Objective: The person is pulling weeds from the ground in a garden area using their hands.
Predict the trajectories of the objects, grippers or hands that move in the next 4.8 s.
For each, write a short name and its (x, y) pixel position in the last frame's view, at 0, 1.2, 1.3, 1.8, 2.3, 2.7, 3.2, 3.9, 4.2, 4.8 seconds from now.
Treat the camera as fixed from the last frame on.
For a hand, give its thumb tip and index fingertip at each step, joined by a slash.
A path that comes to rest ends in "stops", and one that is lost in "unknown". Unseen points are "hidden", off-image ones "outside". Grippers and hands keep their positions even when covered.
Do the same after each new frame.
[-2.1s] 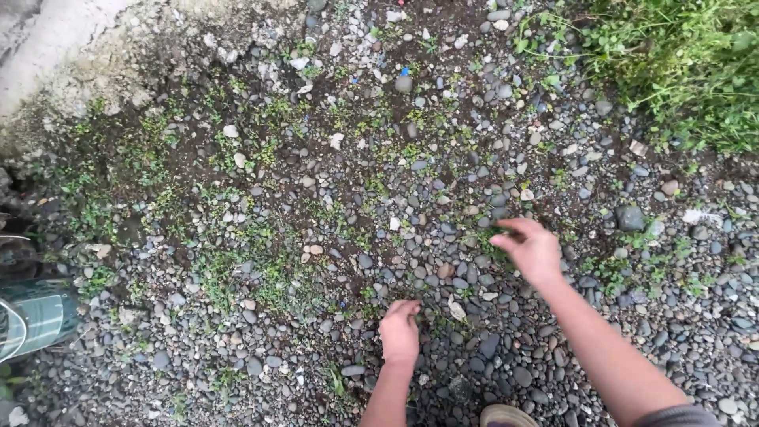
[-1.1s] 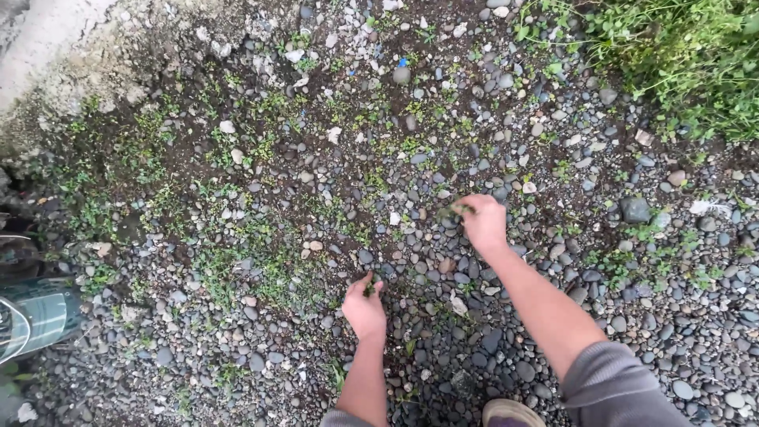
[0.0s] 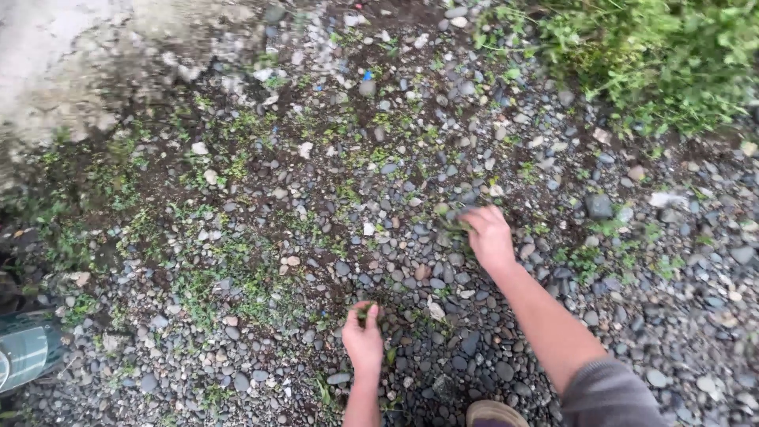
handful of green weeds: (455, 223) (702, 254) (654, 257) (617, 262) (635, 275) (577, 262) (640, 251) (603, 261) (576, 262) (577, 256)
small bunch of weed sprigs: (363, 314) (459, 273) (472, 291) (416, 349) (403, 346) (423, 353) (419, 361) (412, 364) (416, 365) (420, 370)
left hand: (375, 311)/(375, 308) (453, 275)/(470, 271) (468, 292)/(483, 289) (427, 356)/(431, 351) (415, 354)/(420, 350) (432, 359)/(438, 352) (428, 371)/(434, 364) (422, 376)/(428, 368) (423, 373)/(429, 366) (429, 377)/(436, 371)
right hand: (468, 226)/(460, 217) (690, 261)/(693, 250) (662, 273)/(662, 252) (636, 285)/(635, 260) (640, 289)/(642, 273) (599, 283)/(593, 274) (662, 265)/(644, 256) (628, 279)/(615, 270) (594, 280)/(597, 280) (589, 263)/(603, 264)

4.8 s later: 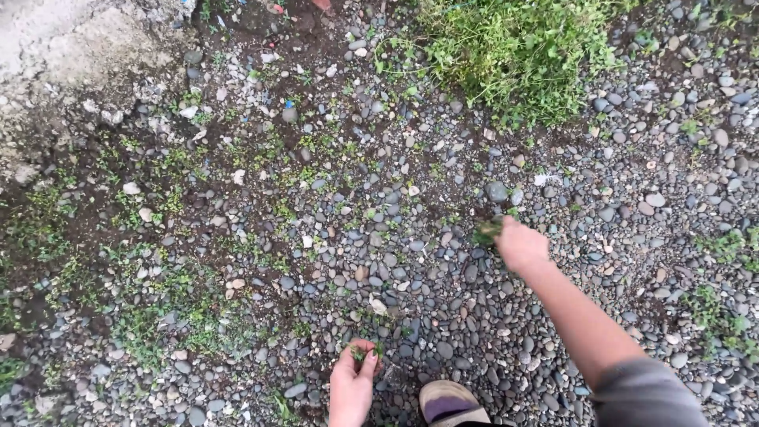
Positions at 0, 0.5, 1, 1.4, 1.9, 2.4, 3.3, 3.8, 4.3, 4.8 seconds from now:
handful of green weeds: (489, 232) (498, 235) (503, 249) (518, 222) (532, 235) (502, 244) (520, 244) (556, 237) (507, 237) (463, 303)
small bunch of weed sprigs: (364, 352) (360, 357) (365, 357) (360, 364) (360, 362) (363, 359) (363, 360) (365, 354) (367, 352) (394, 338)
left hand: (373, 357)/(379, 350) (370, 361)/(375, 355) (378, 360)/(382, 354) (369, 368)/(375, 361) (370, 366)/(374, 360) (376, 364)/(380, 358) (373, 364)/(378, 357) (378, 358)/(383, 352) (380, 354)/(384, 349) (405, 338)/(408, 332)
right hand: (498, 236)/(510, 237) (515, 253)/(505, 248) (514, 256)/(520, 262) (527, 225)/(525, 224) (544, 239)/(546, 222) (517, 250)/(513, 256) (520, 242)/(513, 245) (557, 226)/(551, 225) (528, 239)/(527, 236) (454, 284)/(445, 293)

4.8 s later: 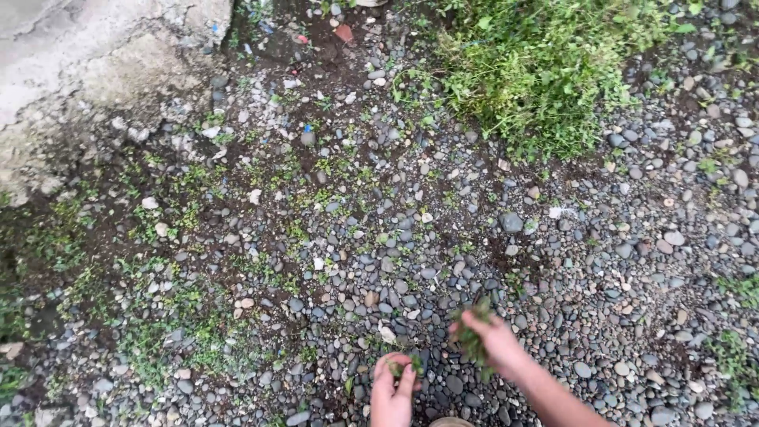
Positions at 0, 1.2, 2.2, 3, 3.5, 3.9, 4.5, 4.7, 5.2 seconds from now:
few thin weed shoots: hidden hidden hidden hidden hidden (361, 181) (360, 143) (463, 1) hidden
left hand: (411, 370)/(415, 363) (325, 356)/(327, 356) (300, 335)/(294, 327) (306, 238)/(314, 235) (318, 240)/(318, 239) (315, 214)/(317, 211) (315, 204)/(314, 190) (297, 197)/(288, 188) (290, 177)/(297, 173)
right hand: (464, 316)/(454, 324) (537, 146)/(526, 152) (390, 194)/(392, 189) (370, 175)/(366, 174) (364, 180)/(362, 176) (350, 186)/(347, 184) (354, 152)/(356, 154) (445, 21)/(470, 8) (336, 176)/(325, 158)

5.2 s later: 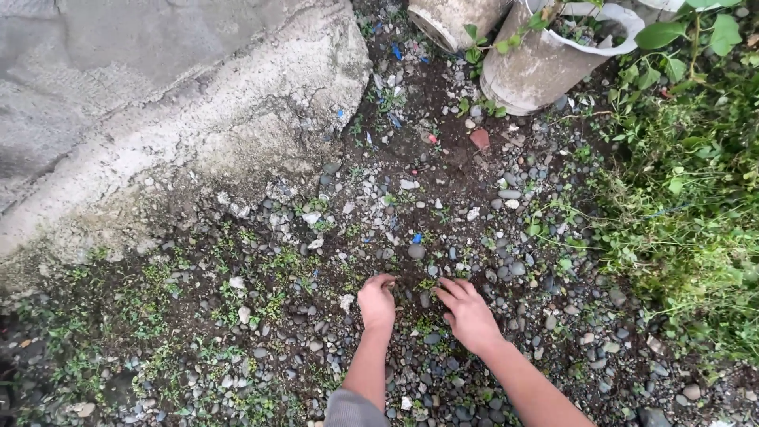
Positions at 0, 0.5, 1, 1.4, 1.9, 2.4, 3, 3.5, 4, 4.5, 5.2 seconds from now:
left hand: (385, 283)/(393, 279) (405, 273)/(386, 277) (393, 306)/(402, 297) (442, 291)/(425, 269) (435, 282)/(435, 283) (436, 274)/(431, 263) (441, 332)/(418, 312) (420, 318)/(423, 313) (463, 317)/(458, 302) (469, 300)/(466, 302) (704, 236)/(640, 197)
right hand: (447, 314)/(437, 290) (445, 295)/(442, 295) (438, 250)/(421, 231) (474, 266)/(472, 261) (494, 269)/(495, 261) (505, 285)/(508, 280) (551, 277)/(551, 275) (551, 271)/(549, 267) (540, 293)/(541, 288) (651, 280)/(646, 279) outside

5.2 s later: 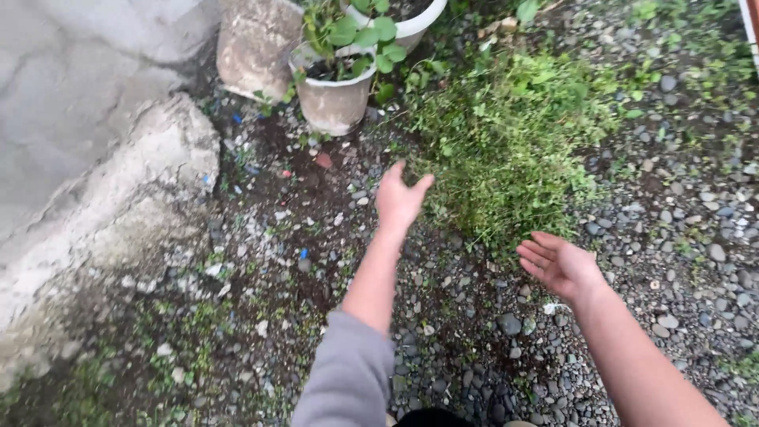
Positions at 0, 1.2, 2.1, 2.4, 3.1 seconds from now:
dark green weed clump: hidden (447, 292) (530, 209) (518, 219) hidden
left hand: (436, 183)/(406, 171) (427, 360)/(429, 363) (416, 335)/(418, 335) (440, 300)/(442, 293) (480, 236)/(470, 216)
right hand: (536, 237)/(535, 236) (456, 311)/(448, 311) (528, 212)/(539, 198) (492, 258)/(505, 256) (538, 169)/(546, 174)

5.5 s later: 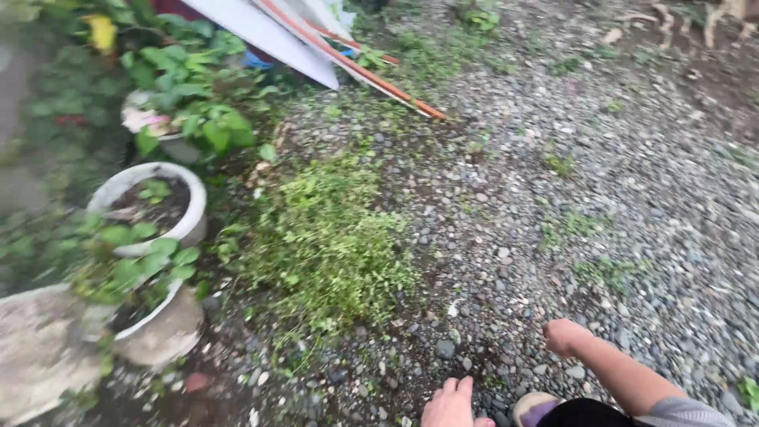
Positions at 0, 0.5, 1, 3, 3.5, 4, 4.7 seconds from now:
small-leaved weed tuft: hidden hidden hidden (392, 224) (392, 224) (383, 206) (373, 185)
right hand: (552, 341)/(547, 341) (424, 293)/(423, 280) (350, 161)/(357, 156) (412, 249)/(413, 248) (411, 230)/(385, 223) (383, 209)/(379, 214) (372, 199)/(368, 200)

